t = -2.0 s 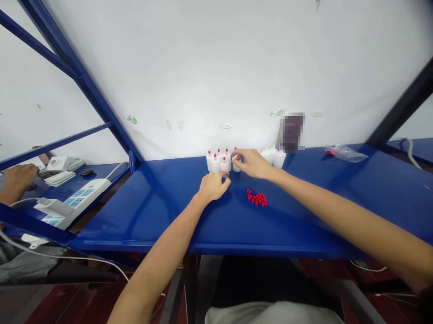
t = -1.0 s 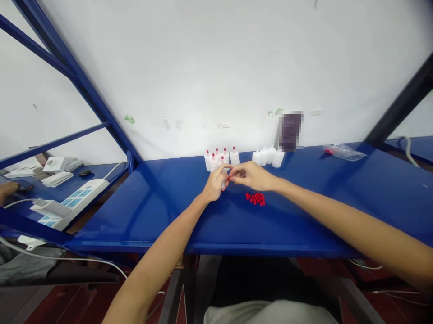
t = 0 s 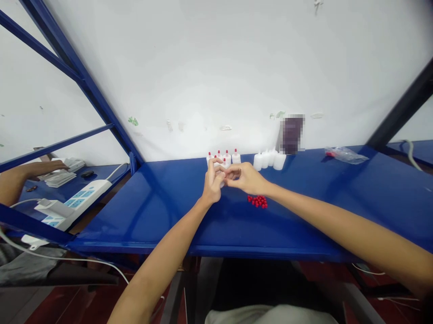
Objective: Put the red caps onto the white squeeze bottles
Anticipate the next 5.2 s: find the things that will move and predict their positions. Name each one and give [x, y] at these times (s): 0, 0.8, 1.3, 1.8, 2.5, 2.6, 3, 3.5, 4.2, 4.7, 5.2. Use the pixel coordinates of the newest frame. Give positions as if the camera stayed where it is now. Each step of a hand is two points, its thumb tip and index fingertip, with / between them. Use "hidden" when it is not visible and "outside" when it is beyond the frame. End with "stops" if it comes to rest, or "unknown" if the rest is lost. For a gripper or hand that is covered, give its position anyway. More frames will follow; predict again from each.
white squeeze bottle: [221, 178] [225, 169] [226, 164] stops
small red cap: [226, 167] [226, 156] stops
small red cap: hidden hidden hidden hidden hidden hidden [261, 188] [242, 174] [240, 167] [239, 170] hidden
left hand: [222, 172]/[220, 164] [218, 170]/[217, 179] [247, 174]/[251, 170] [262, 157]/[262, 153] [242, 175]/[241, 174] [241, 176]/[242, 174] [237, 177]/[242, 183] [239, 174]/[240, 189] [231, 172]/[238, 182] [234, 174]/[238, 186] [235, 173]/[233, 188]
right hand: [226, 180]/[223, 180] [230, 157]/[226, 159] [261, 177]/[257, 177] [273, 191]/[268, 191] [265, 202]/[256, 197] [263, 201]/[257, 199] [260, 189]/[258, 192] [241, 178]/[239, 181] [241, 170]/[240, 170] [238, 172]/[237, 173] [235, 180]/[232, 173]

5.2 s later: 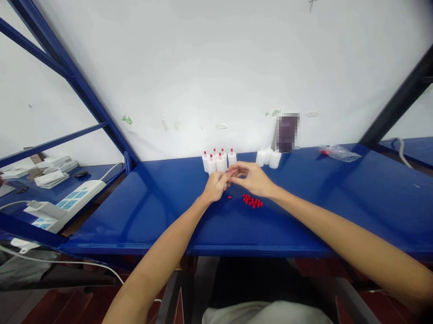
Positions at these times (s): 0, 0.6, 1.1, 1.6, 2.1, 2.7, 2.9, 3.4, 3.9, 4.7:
small red cap: [229, 197] [229, 197] [229, 197] [229, 197] [229, 197] [229, 197] [229, 197] [229, 197] [229, 179] hidden
left hand: [230, 172]/[228, 187] [229, 172]/[233, 176] [224, 179]/[224, 189] [226, 174]/[232, 174] [229, 176]/[235, 179] [219, 168]/[225, 176] [222, 170]/[224, 182] [220, 173]/[225, 174] [224, 175]/[225, 189] [229, 177]/[231, 174]
right hand: [229, 179]/[226, 173] [225, 178]/[223, 172] [233, 167]/[230, 167] [224, 181]/[221, 172] [226, 181]/[221, 175] [235, 160]/[235, 161] [233, 163]/[233, 163] [232, 190]/[234, 188] [234, 181]/[232, 182] [226, 182]/[223, 182]

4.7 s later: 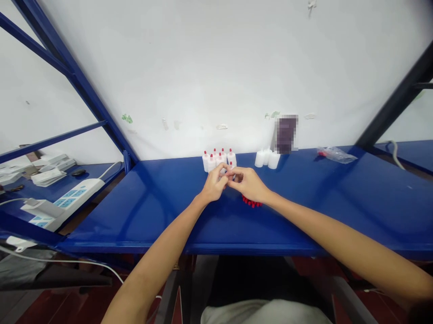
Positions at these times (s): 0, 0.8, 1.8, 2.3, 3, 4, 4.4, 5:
white squeeze bottle: [223, 175] [228, 167] [229, 165] [229, 165] [229, 165] hidden hidden hidden
small red cap: hidden hidden hidden [246, 185] [237, 176] [233, 165] [231, 161] hidden
left hand: [229, 177]/[231, 174] [227, 174]/[227, 184] [228, 178]/[231, 176] [237, 178]/[235, 186] [237, 179]/[238, 179] [241, 180]/[244, 171] [236, 169]/[232, 159] [234, 160]/[230, 149]
right hand: [226, 182]/[223, 181] [229, 161]/[229, 159] [247, 194]/[240, 195] [251, 188]/[245, 189] [239, 179]/[236, 178] [240, 177]/[241, 167] [241, 171]/[241, 166] [244, 177]/[245, 181]

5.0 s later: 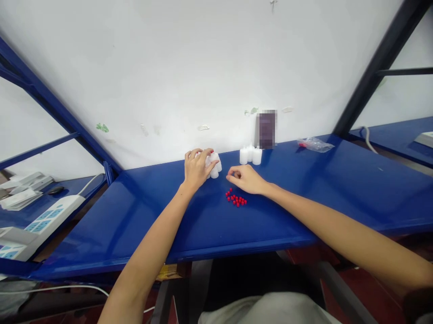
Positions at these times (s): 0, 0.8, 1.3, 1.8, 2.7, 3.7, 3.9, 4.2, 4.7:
white squeeze bottle: hidden hidden hidden hidden [237, 159] [214, 179] [214, 181] [213, 182] [222, 183]
left hand: [218, 161]/[213, 151] [217, 161]/[212, 154] [218, 176]/[215, 187] [244, 156]/[247, 149] [241, 164]/[239, 157] [221, 174]/[219, 187] [224, 178]/[219, 189] [222, 183]/[219, 190] [220, 183]/[218, 178]
right hand: [228, 178]/[230, 181] [229, 183]/[231, 187] [232, 192]/[224, 190] [227, 193]/[223, 197] [252, 174]/[248, 177] [222, 178]/[219, 179] [222, 182]/[218, 183] [221, 187]/[216, 188] [227, 181]/[224, 182]

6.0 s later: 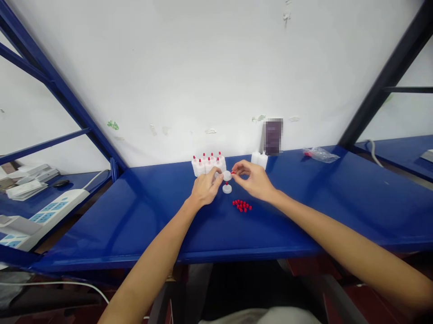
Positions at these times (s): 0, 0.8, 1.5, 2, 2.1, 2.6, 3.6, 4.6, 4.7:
white squeeze bottle: [227, 176] [224, 178] [221, 180] [221, 177] [219, 177] [217, 179] hidden hidden hidden
small red cap: [233, 174] [229, 177] [227, 178] [225, 180] [225, 180] [223, 177] hidden hidden hidden
left hand: [223, 176]/[222, 175] [222, 183]/[223, 181] [225, 187]/[227, 184] [226, 185]/[227, 178] [221, 178]/[222, 173] [216, 175]/[218, 185] [230, 191]/[232, 178] [219, 171]/[229, 173] [220, 171]/[230, 173]
right hand: [232, 176]/[233, 173] [233, 181]/[224, 176] [229, 192]/[223, 182] [225, 190]/[222, 182] [227, 182]/[226, 177] [226, 179]/[221, 178] [227, 184]/[225, 188] [222, 202]/[220, 189] [223, 207]/[221, 188]

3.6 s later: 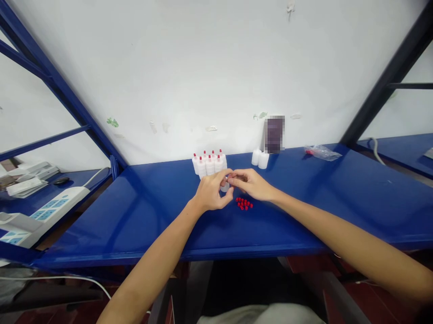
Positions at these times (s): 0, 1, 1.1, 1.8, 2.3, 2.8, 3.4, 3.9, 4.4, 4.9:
white squeeze bottle: hidden hidden hidden [235, 186] [235, 176] [220, 172] hidden hidden hidden hidden
small red cap: hidden hidden hidden [237, 176] [232, 172] [227, 168] hidden hidden hidden hidden
left hand: [232, 188]/[233, 175] [221, 168]/[230, 170] [221, 168]/[231, 171] [233, 174]/[239, 188] [230, 173]/[233, 183] [208, 162]/[215, 171] [227, 182]/[231, 190] [235, 189]/[231, 197] [230, 183]/[229, 191] [226, 176]/[228, 186]
right hand: [229, 181]/[227, 185] [223, 200]/[221, 186] [224, 205]/[222, 186] [235, 186]/[243, 183] [241, 167]/[244, 175] [225, 170]/[229, 175] [238, 193]/[245, 197] [239, 189]/[238, 193] [238, 189]/[233, 189] [235, 184]/[232, 180]

